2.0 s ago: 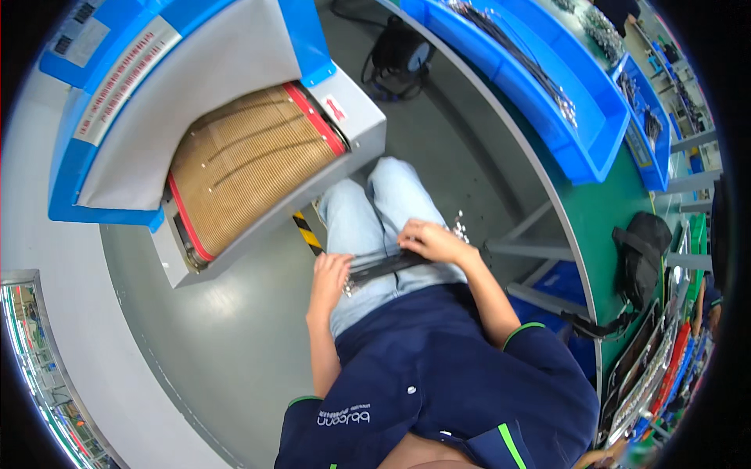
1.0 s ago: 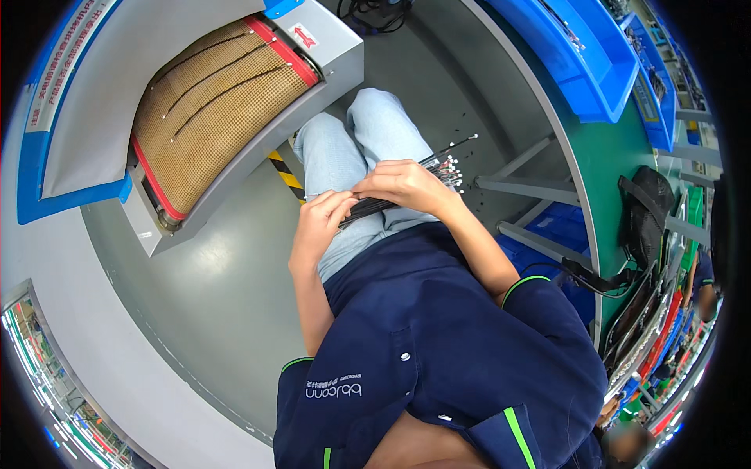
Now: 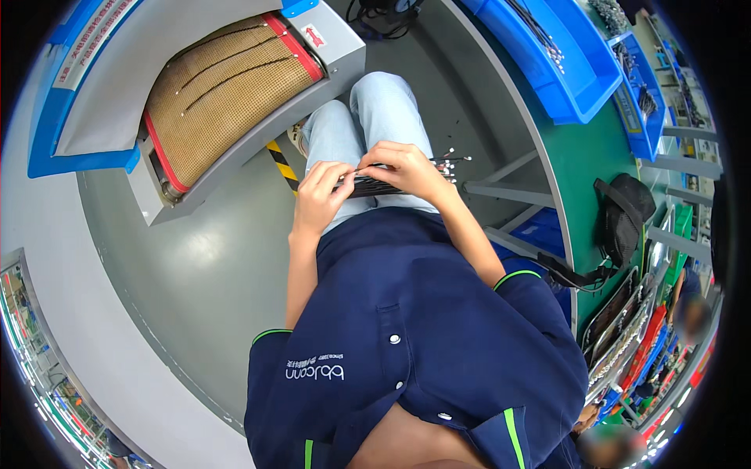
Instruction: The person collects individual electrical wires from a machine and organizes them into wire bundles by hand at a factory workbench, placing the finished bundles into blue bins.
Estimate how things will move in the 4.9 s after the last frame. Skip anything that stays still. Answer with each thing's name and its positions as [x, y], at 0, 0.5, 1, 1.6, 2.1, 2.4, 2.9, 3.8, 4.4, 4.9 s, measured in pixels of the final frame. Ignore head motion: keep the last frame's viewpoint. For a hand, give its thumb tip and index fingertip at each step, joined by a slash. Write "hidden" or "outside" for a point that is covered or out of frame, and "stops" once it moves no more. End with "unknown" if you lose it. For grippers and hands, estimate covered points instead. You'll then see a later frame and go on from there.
bundle of black wires: [378, 186] [378, 186] [378, 186] [378, 186] [378, 186] [378, 186] [378, 186] [378, 186] [376, 154] [364, 146]
single black wire: [405, 163] [399, 110] [339, 60] [324, 62] [317, 60] [316, 65] [293, 67] [236, 44] stops
left hand: [349, 175]/[348, 169] [347, 117]/[345, 109] [275, 77]/[271, 69] [251, 84]/[247, 78] [242, 91]/[238, 85] [241, 93]/[237, 88] [222, 96]/[218, 93] [270, 91]/[269, 71] [351, 125]/[355, 108] [335, 113]/[332, 100]
right hand: [364, 172]/[362, 165] [364, 110]/[364, 105] [382, 45]/[381, 39] [382, 38]/[383, 34] [380, 29]/[380, 27] [378, 36]/[382, 33] [353, 37]/[355, 34] [357, 57]/[350, 51] [395, 66]/[390, 63] [380, 97]/[377, 92]

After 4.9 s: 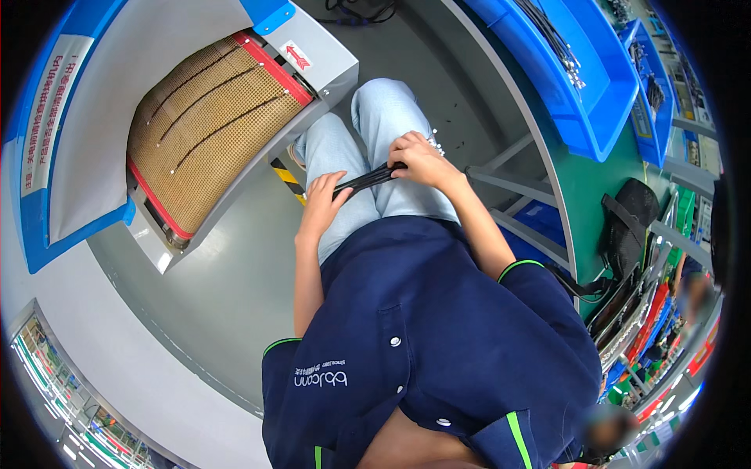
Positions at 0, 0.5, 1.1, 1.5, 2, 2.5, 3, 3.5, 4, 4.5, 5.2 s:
single black wire: hidden hidden [371, 161] [375, 161] [418, 149] [406, 153] [406, 158] [402, 162] [398, 159] [354, 147] [336, 156]
left hand: [348, 189]/[342, 172] [327, 193]/[325, 181] [327, 192]/[325, 181] [316, 179]/[310, 169] [349, 184]/[350, 176] [344, 184]/[346, 178] [346, 188]/[332, 183] [341, 186]/[337, 179] [333, 184]/[332, 180] [278, 190]/[274, 187] [258, 201]/[254, 198]
right hand: [396, 171]/[393, 163] [396, 166]/[394, 160] [393, 155]/[393, 150] [393, 160]/[392, 154] [384, 176]/[378, 171] [375, 171]/[368, 166] [359, 183]/[354, 176] [355, 182]/[351, 174] [359, 177]/[356, 171] [405, 140]/[405, 133] [411, 135]/[410, 131]

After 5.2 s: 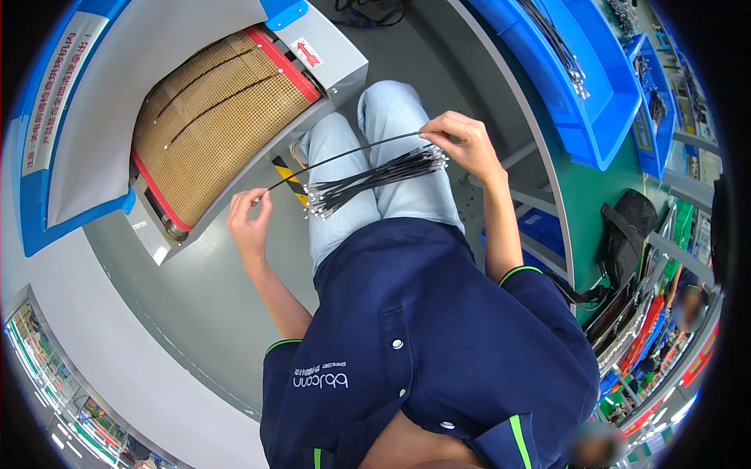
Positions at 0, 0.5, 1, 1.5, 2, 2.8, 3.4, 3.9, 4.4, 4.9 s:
bundle of black wires: [378, 176] [378, 176] [378, 176] [378, 176] [366, 185] [361, 183] [353, 189] [359, 186] [363, 182] [364, 180]
single black wire: [344, 154] [341, 157] [272, 132] [220, 105] stops
left hand: [265, 194]/[262, 190] [261, 195]/[258, 191] [196, 185]/[193, 183] [155, 177]/[141, 170] outside outside outside [377, 317]/[377, 325] [306, 195]/[302, 185] [312, 192]/[312, 187]
right hand: [426, 135]/[424, 131] [421, 141]/[421, 137] [330, 120]/[332, 112] [325, 122]/[318, 109] [367, 189]/[366, 183] [368, 190]/[368, 185] [365, 195]/[363, 190] [364, 188]/[359, 181] [365, 179]/[365, 172] [376, 166]/[372, 161]

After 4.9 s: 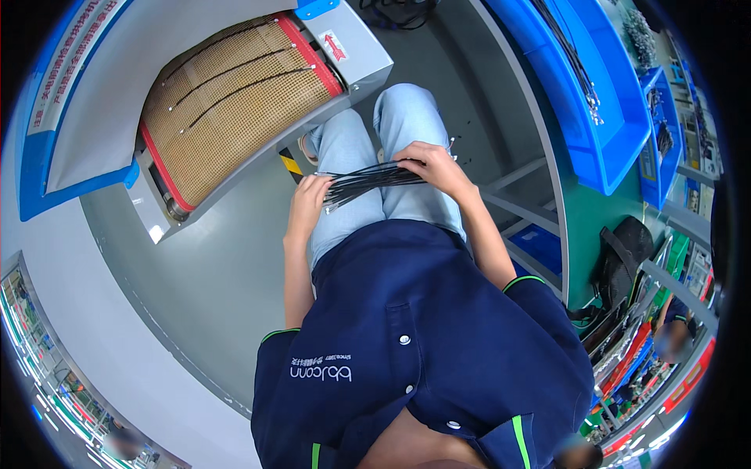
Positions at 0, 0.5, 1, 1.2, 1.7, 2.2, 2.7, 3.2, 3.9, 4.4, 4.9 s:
single black wire: [381, 168] [429, 157] [433, 159] [433, 158] [434, 162] [431, 159] [392, 149] [373, 145] [366, 145] stops
left hand: [331, 182]/[331, 177] [357, 174]/[358, 169] [375, 173]/[371, 166] [375, 171]/[372, 164] [378, 171]/[378, 165] [373, 167]/[374, 160] [340, 164]/[339, 157] [307, 169]/[304, 163] [293, 176]/[290, 171] stops
right hand: [401, 163]/[398, 158] [393, 166]/[390, 159] [390, 169]/[388, 163] [392, 170]/[388, 164] [394, 170]/[395, 163] [401, 162]/[402, 157] [442, 154]/[440, 144] [460, 143]/[460, 138] [462, 140]/[461, 137] [458, 142]/[458, 136] [455, 147]/[456, 142]

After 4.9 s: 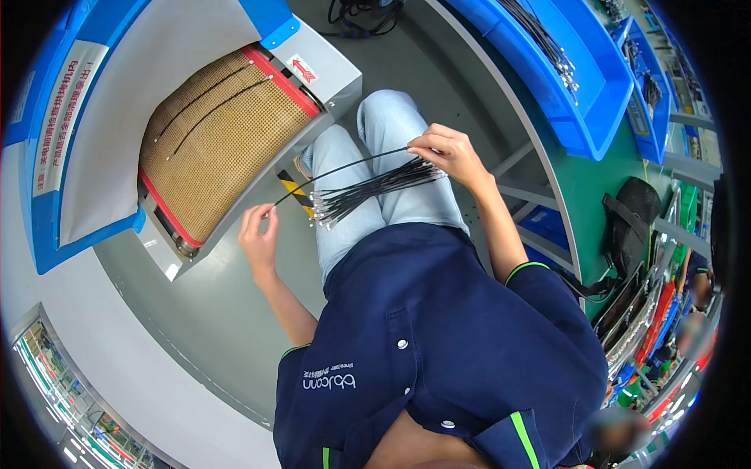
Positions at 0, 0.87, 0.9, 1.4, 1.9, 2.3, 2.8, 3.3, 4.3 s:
single black wire: [341, 166] [331, 171] [325, 170] [224, 145] [219, 127] stops
single black wire: hidden hidden hidden hidden hidden hidden [352, 173] [353, 143] [382, 149]
left hand: [272, 208]/[269, 204] [256, 210]/[252, 206] [251, 208]/[248, 204] [174, 191]/[172, 190] [184, 200]/[173, 191] [281, 195]/[280, 182] [305, 201]/[304, 190] [318, 194]/[319, 188] [333, 181]/[336, 177]
right hand: [413, 150]/[413, 146] [401, 165]/[403, 159] [395, 163]/[397, 158] [277, 132]/[278, 123] [333, 162]/[331, 152] [366, 186]/[364, 178] [372, 172]/[366, 167] [378, 153]/[372, 144] [347, 175]/[341, 170]

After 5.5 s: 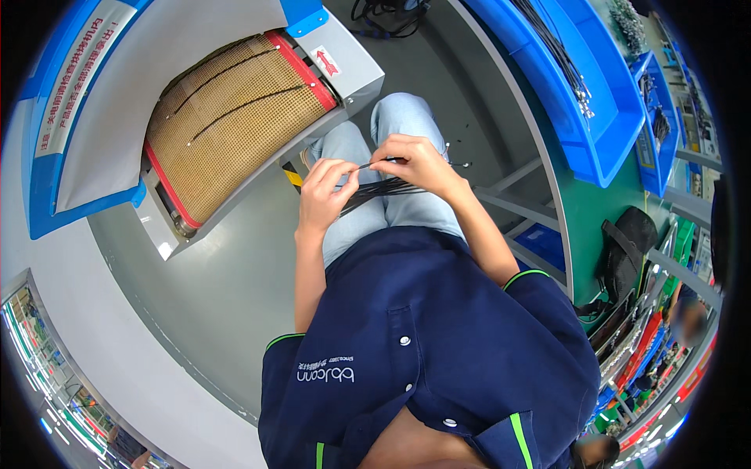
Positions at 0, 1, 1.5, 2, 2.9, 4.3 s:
single black wire: [408, 158] [375, 143] [365, 144] [364, 148] [366, 156] [356, 162]
left hand: [354, 171]/[353, 166] [306, 176]/[302, 169] [285, 182]/[281, 176] [286, 185]/[283, 179] [286, 188]/[282, 183] [275, 192]/[272, 187]
right hand: [375, 167]/[375, 162] [423, 145]/[421, 138] [443, 134]/[440, 128] [442, 139]/[441, 131] [442, 148]/[444, 144] [432, 157]/[433, 153]

